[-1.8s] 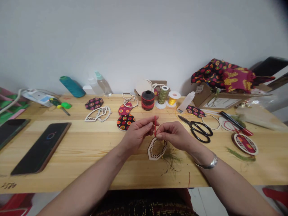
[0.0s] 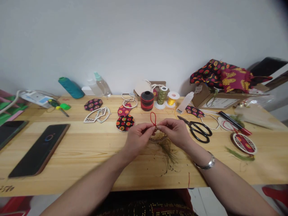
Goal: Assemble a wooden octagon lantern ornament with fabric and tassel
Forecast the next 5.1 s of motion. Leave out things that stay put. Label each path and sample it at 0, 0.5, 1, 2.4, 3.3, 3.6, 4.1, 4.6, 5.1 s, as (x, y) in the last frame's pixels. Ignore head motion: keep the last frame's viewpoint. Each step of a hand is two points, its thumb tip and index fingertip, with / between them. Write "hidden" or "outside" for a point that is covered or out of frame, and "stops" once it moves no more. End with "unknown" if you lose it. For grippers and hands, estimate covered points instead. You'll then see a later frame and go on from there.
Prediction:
wooden octagon lattice frame with green tassel: (158, 136) (156, 137) (157, 134) (158, 129) (159, 120) (158, 120) stops
red cord loop: (153, 119) (150, 122) (152, 123) (151, 123) (154, 131) (153, 133) (152, 135) (152, 136) (152, 137)
left hand: (156, 128)/(158, 129) (155, 126)/(156, 127) (156, 126)/(157, 125) (154, 129)/(157, 125) (151, 121)/(155, 125) (155, 127)/(154, 128) (155, 128)/(153, 131) stops
right hand: (157, 126)/(157, 128) (155, 127)/(153, 124) (156, 125)/(154, 124) (161, 126)/(156, 127) (165, 128)/(157, 128) (163, 131)/(154, 131) stops

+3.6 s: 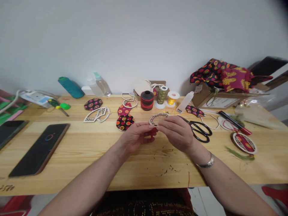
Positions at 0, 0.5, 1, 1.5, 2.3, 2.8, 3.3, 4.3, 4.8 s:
wooden octagon lattice frame with green tassel: (158, 119) (158, 119) (157, 118) (156, 118) (154, 118) (151, 114) (152, 114) (149, 114) (149, 114)
translucent white glue bottle: (185, 103) (185, 103) (185, 103) (185, 103) (185, 103) (185, 103) (186, 103) (169, 111) (175, 132)
right hand: (163, 130)/(154, 131) (162, 131)/(154, 131) (163, 131)/(154, 132) (163, 131)/(156, 132) (165, 130)/(156, 120) (191, 107)/(205, 92) (179, 106)/(182, 105) (163, 135)/(175, 101) (168, 136)/(176, 118)

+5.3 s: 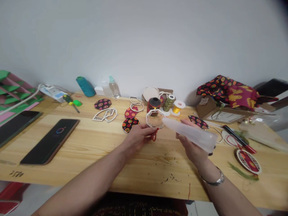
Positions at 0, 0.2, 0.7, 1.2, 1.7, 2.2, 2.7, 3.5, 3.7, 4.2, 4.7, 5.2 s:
translucent white glue bottle: (191, 134) (187, 134) (185, 132) (183, 132) (182, 138) (186, 133) (184, 131) (184, 132) (189, 131) (190, 136) (201, 118) (199, 104)
right hand: (178, 135)/(180, 123) (174, 134)/(177, 128) (172, 132)/(175, 130) (171, 133)/(175, 138) (166, 139)/(169, 132) (172, 133)/(175, 130) (172, 133)/(174, 131) (171, 133)/(173, 130) (174, 132)/(177, 128) (174, 133)/(179, 124) (188, 128)/(205, 104) (192, 107)/(201, 100)

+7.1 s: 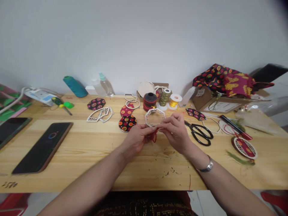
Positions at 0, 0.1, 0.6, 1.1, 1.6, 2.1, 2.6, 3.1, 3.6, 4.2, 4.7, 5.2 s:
wooden octagon lattice frame with green tassel: (155, 118) (155, 118) (156, 118) (156, 118) (156, 119) (157, 119) (156, 118) (156, 118) (155, 118) (159, 119) (166, 113) (165, 115)
red cord loop: (154, 137) (154, 137) (155, 137) (155, 137) (155, 137) (156, 137) (156, 137) (155, 137) (155, 136) (157, 136) (163, 127) (161, 130)
left hand: (159, 128)/(156, 131) (159, 128)/(156, 131) (159, 128)/(156, 132) (160, 129)/(157, 133) (160, 129)/(158, 132) (160, 129)/(158, 132) (160, 129)/(157, 132) (160, 129)/(158, 132) (158, 128)/(156, 130) (158, 127)/(159, 129) (150, 117)/(151, 119) (127, 122)/(124, 118)
right hand: (161, 127)/(156, 127) (161, 127)/(156, 127) (161, 127)/(158, 129) (162, 128)/(160, 126) (163, 124)/(169, 109) (160, 127)/(168, 109) (163, 124)/(170, 107) (162, 125)/(169, 107) (170, 123)/(163, 117) (170, 125)/(162, 124) (179, 120)/(172, 119) (178, 122)/(172, 123)

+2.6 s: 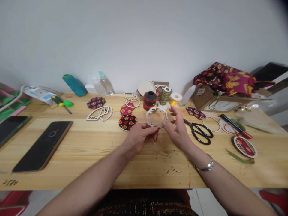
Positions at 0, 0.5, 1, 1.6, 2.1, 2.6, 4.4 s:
wooden octagon lattice frame with green tassel: (157, 117) (157, 117) (155, 117) (159, 118) (167, 112) (166, 113) (163, 116)
red cord loop: (156, 136) (156, 136) (155, 135) (157, 134) (163, 126) (161, 128) (157, 129)
left hand: (160, 127)/(157, 130) (160, 127)/(158, 130) (158, 126)/(156, 128) (158, 125)/(159, 128) (150, 116)/(151, 118) (127, 120)/(124, 117) (132, 125)/(124, 122)
right hand: (163, 123)/(170, 106) (162, 123)/(169, 106) (170, 122)/(164, 115) (170, 124)/(162, 123) (179, 118)/(172, 118) (178, 121)/(172, 121) (173, 123)/(168, 123)

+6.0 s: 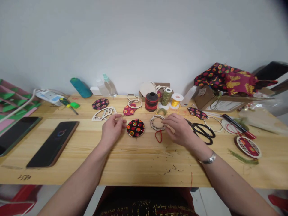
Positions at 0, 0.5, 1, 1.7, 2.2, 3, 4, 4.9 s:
translucent white glue bottle: (189, 97) (189, 97) (189, 97) (189, 97) (188, 95) (174, 119) (170, 122) (189, 111)
black patterned fabric-covered panel: (135, 128) (137, 129) (149, 123) (149, 122) (151, 124) stops
right hand: (166, 126)/(161, 124) (136, 138)/(137, 116) (148, 130)/(150, 105) (184, 102)/(187, 101) (185, 96)/(186, 96) (179, 111)/(167, 98) (170, 143)/(169, 105) (180, 113)/(176, 108)

